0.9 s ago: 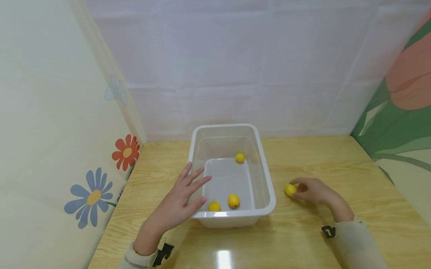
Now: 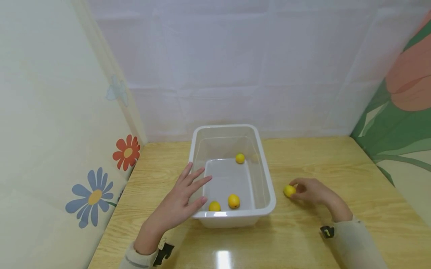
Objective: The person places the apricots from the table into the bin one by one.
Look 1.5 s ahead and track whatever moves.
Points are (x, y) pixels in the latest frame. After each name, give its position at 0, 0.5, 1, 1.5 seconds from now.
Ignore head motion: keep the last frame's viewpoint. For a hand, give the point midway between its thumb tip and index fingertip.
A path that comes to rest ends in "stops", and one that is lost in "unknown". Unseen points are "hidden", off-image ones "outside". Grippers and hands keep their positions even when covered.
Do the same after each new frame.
yellow apricot: (290, 191) (292, 179) (284, 169) (265, 173)
right hand: (283, 192) (286, 180) (276, 171) (260, 174)

